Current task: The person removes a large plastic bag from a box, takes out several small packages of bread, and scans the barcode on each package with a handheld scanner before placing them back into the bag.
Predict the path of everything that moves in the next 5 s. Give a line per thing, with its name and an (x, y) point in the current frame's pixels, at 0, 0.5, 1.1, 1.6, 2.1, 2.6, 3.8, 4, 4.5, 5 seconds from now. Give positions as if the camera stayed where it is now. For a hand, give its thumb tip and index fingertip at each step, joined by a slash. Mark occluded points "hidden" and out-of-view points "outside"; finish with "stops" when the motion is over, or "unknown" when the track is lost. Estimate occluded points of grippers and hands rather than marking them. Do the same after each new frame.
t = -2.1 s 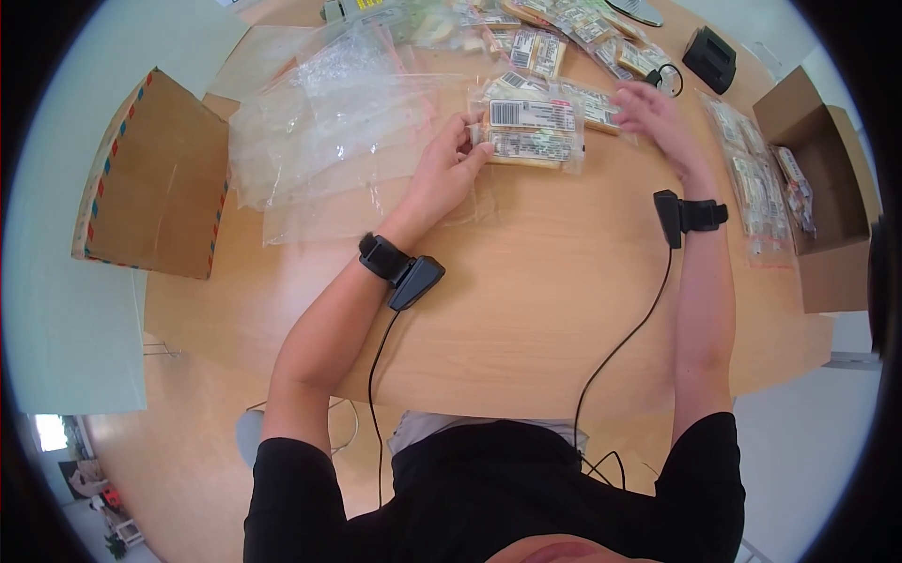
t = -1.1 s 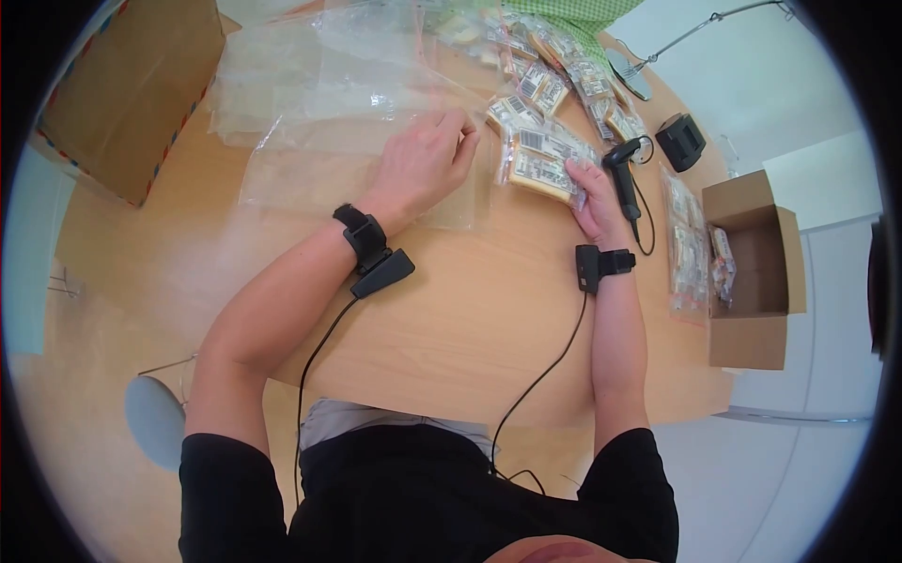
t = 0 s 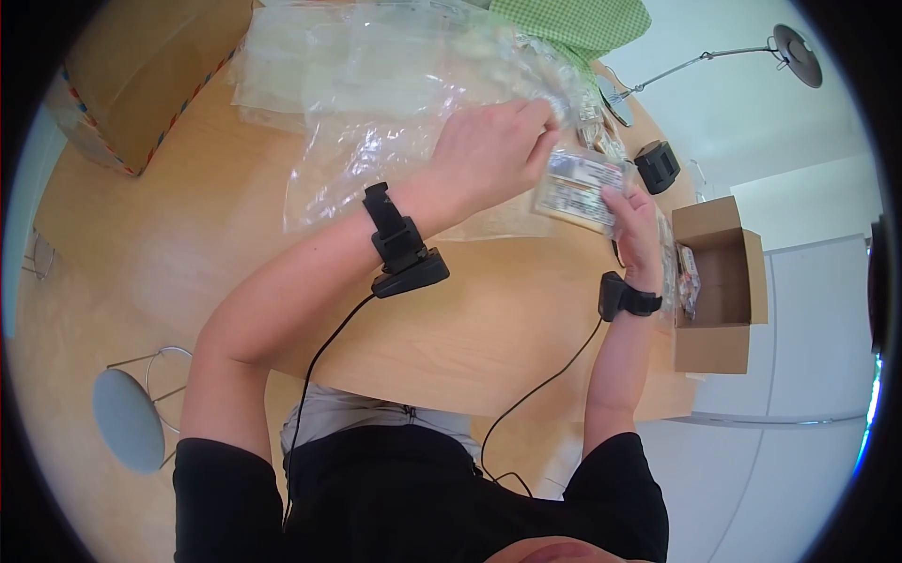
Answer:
small wrapped bread package: (579, 189) (468, 145) (417, 140) (396, 115) (386, 87) stops
small wrapped bread package: (527, 140) (527, 140) (527, 140) (527, 140) (527, 140) (527, 140) (514, 163) (505, 152) (503, 139) (498, 134)
black handheld barcode scanner: (611, 187) (611, 187) (611, 187) (611, 187) (611, 187) (611, 187) (611, 187) (615, 184) (606, 175) (562, 162)
large clear zip bag: (416, 166) (417, 188) (411, 176) (394, 163) (394, 139) (386, 134) stops
left hand: (551, 135)/(544, 132) (531, 184)/(526, 172) (532, 185)/(527, 146) (513, 168)/(505, 125) (496, 144)/(469, 105) (472, 161)/(465, 117) (487, 142)/(488, 148) (479, 140)/(483, 138) (475, 142)/(478, 127) (477, 137)/(476, 123)
right hand: (609, 190)/(598, 173) (534, 168)/(520, 163) (495, 159)/(488, 141) (452, 206)/(446, 151) (484, 167)/(476, 125) (565, 190)/(581, 159) (554, 173)/(553, 155) (614, 170)/(631, 158) (600, 187)/(616, 167) (575, 194)/(579, 146)

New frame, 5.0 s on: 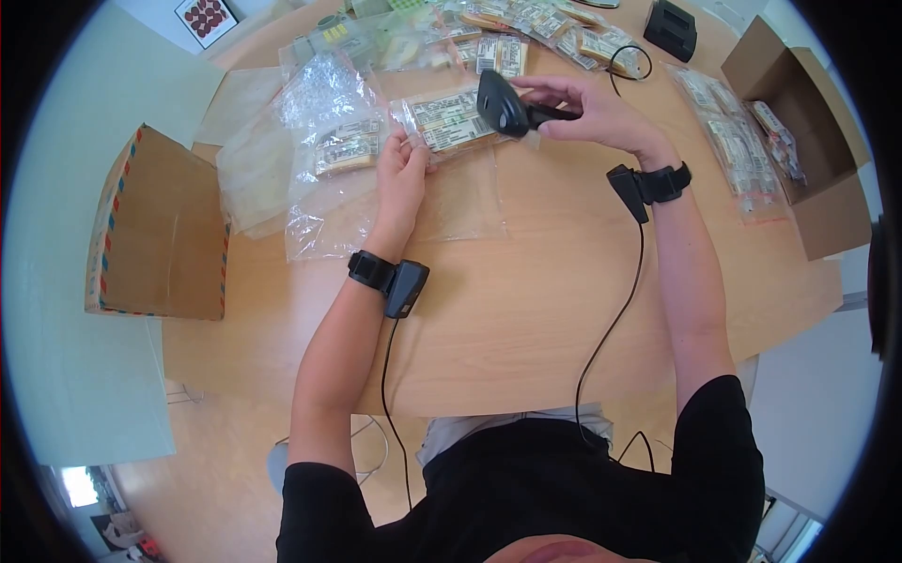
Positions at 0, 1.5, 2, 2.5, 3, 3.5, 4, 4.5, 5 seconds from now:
small wrapped bread package: (451, 121) (439, 118) (449, 121) (514, 81) (524, 122) (444, 126) (413, 124) stops
black handheld barcode scanner: (513, 107) (602, 85) stops
left hand: (426, 142)/(424, 127) (405, 148)/(406, 131) (412, 144)/(411, 129) (457, 160)/(439, 147) (426, 146)/(421, 150) (427, 146)/(425, 147) (427, 144)/(425, 145) (432, 148)/(427, 140) (449, 165)/(434, 139)
right hand: (546, 130)/(517, 79) (524, 141)/(511, 120) (538, 105)/(539, 86) (545, 78)/(536, 75) (547, 104)/(535, 105) (467, 114)/(461, 117) (437, 116)/(434, 121) (456, 100)/(469, 100) (539, 102)/(549, 91)

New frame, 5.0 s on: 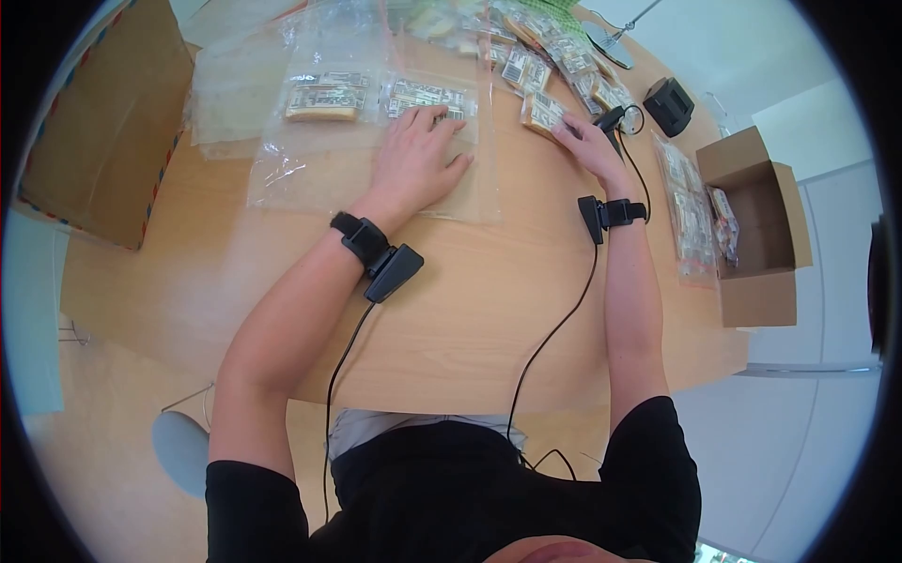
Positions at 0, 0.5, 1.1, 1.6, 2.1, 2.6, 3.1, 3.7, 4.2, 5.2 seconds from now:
small wrapped bread package: (547, 115) (553, 145) (550, 149) (545, 151) (528, 160) (501, 118) (493, 107) (479, 115) (496, 121) (509, 134)
black handheld barcode scanner: (610, 124) (610, 124) (610, 124) (610, 124) (610, 124) (611, 135) (615, 111) (531, 123) (589, 123) (577, 127)
left hand: (462, 153)/(457, 123) (464, 150)/(465, 129) (475, 153)/(474, 145) (477, 154)/(474, 146) (488, 163)/(477, 107) (469, 124)/(451, 103) (461, 115)/(438, 97) (468, 125)/(448, 102) (469, 127)/(451, 105) (486, 144)/(462, 115)
right hand: (553, 128)/(560, 121) (558, 142)/(571, 127) (546, 154)/(559, 119) (540, 154)/(546, 126) (516, 146)/(520, 132) (606, 137)/(632, 122) (608, 130)/(616, 102) (547, 160)/(540, 99) (576, 139)/(600, 108) (532, 129)/(522, 110)

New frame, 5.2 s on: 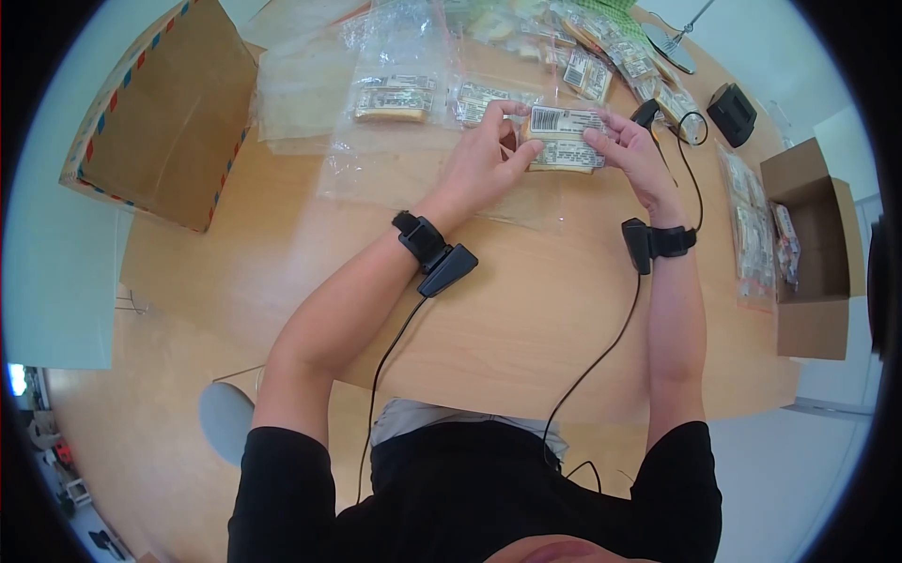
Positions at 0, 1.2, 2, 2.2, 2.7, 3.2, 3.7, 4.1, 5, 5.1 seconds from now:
small wrapped bread package: (564, 138) (546, 137) (435, 151) (405, 155) (392, 156) (384, 155) stops
small wrapped bread package: (588, 75) (588, 75) (588, 75) (588, 75) (588, 75) (588, 75) (588, 75) (583, 88) (585, 133) (585, 134)
left hand: (541, 147)/(519, 118) (528, 136)/(514, 135) (527, 128)/(511, 129) (525, 128)/(508, 127) (530, 131)/(514, 130) (525, 135)/(519, 129) (524, 159)/(520, 146) (512, 145)/(511, 135) (541, 176)/(549, 168) (538, 170)/(547, 160)
right hand: (587, 133)/(579, 114) (545, 122)/(536, 115) (503, 143)/(491, 130) (480, 137)/(466, 124) (495, 143)/(488, 135) (530, 188)/(520, 203) (576, 117)/(588, 87) (570, 129)/(579, 100) (582, 162)/(596, 124) (584, 162)/(594, 122)

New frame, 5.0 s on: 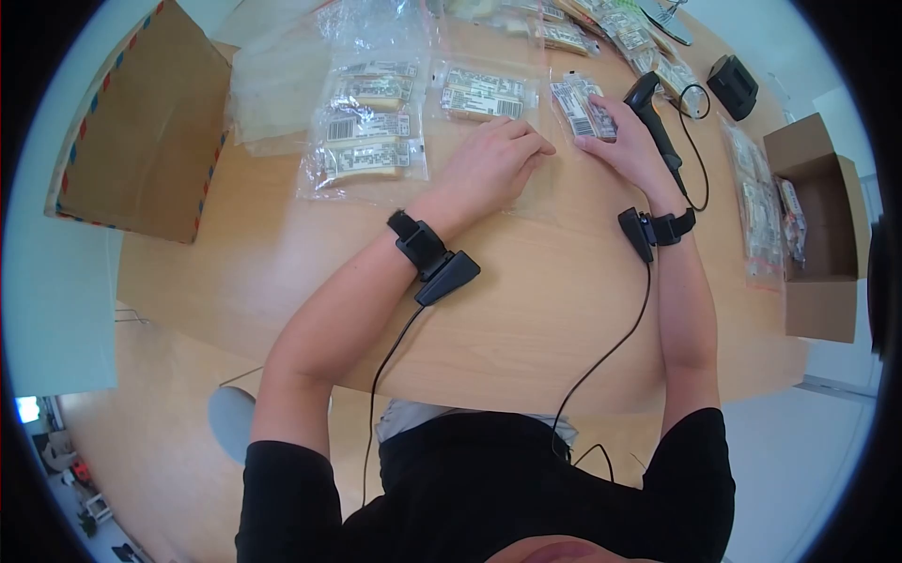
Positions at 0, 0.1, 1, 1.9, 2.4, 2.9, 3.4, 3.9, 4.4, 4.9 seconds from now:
small wrapped bread package: (582, 108) (584, 109) (560, 149) (538, 118) (536, 117) (539, 117) (546, 114) (562, 112) (613, 117) (581, 143)
black handheld barcode scanner: (647, 108) (647, 108) (647, 108) (620, 103) (612, 103) (638, 106) stops
left hand: (538, 157)/(546, 149) (534, 152)/(544, 140) (545, 145)/(544, 104) (527, 141)/(514, 81) (525, 139)/(513, 82) (523, 142)/(514, 83) (532, 142)/(524, 80) (534, 141)/(517, 79) (532, 154)/(516, 145) (534, 129)/(520, 123)
right hand: (581, 140)/(594, 99) (583, 140)/(592, 97) (588, 167)/(568, 126) (634, 132)/(625, 93) (625, 136)/(616, 90) (631, 127)/(647, 88) (637, 98)/(658, 71) (600, 108)/(586, 112) (651, 103)/(638, 106) (606, 118)/(595, 126)

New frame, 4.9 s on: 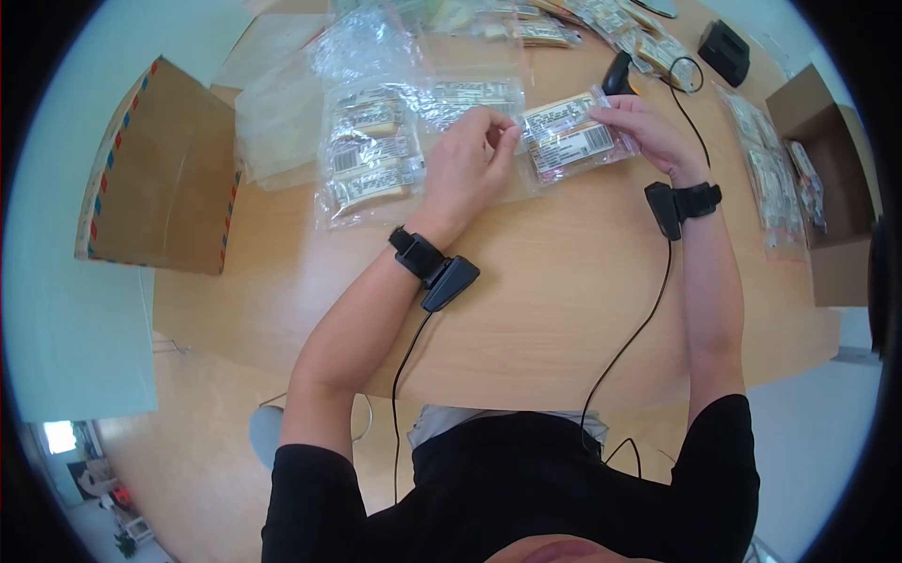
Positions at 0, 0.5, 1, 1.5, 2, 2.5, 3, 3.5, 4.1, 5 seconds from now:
small wrapped bread package: (365, 114) (365, 114) (365, 114) (365, 114) (365, 114) (414, 96) (434, 85) (673, 13) hidden hidden
small wrapped bread package: (469, 103) (469, 103) (469, 103) (469, 103) (469, 103) (506, 74) (523, 69) (752, 42) hidden hidden
small wrapped bread package: (369, 172) (369, 172) (369, 172) (369, 172) (369, 172) (416, 152) (433, 139) (668, 55) hidden hidden
small wrapped bread package: (569, 137) (517, 167) (459, 161) (449, 161) (449, 161) (499, 123) (525, 126) (732, 83) hidden hidden
black handheld barcode scanner: (619, 82) (619, 82) (619, 82) (619, 82) (619, 82) (619, 82) (619, 82) (619, 82) (619, 82) (639, 96)
large clear zip bag: (426, 141) (411, 149) (405, 153) (408, 152) (411, 148) (455, 122) (482, 110) (711, 57) (765, 158) (778, 177)
left hand: (517, 132)/(504, 128) (515, 139)/(505, 137) (515, 136)/(505, 132) (518, 144)/(510, 139) (525, 155)/(515, 159) (530, 156)/(515, 163) (534, 155)/(521, 162) (517, 139)/(509, 127) (503, 141)/(481, 94) (477, 146)/(464, 126)
right hand: (591, 108)/(582, 118) (543, 153)/(539, 165) (522, 160)/(528, 168) (543, 115)/(544, 123) (514, 122)/(524, 132) (575, 76)/(576, 79) (554, 100)/(551, 102) (769, 77)/(762, 68) (789, 176)/(784, 174) (639, 125)/(646, 92)

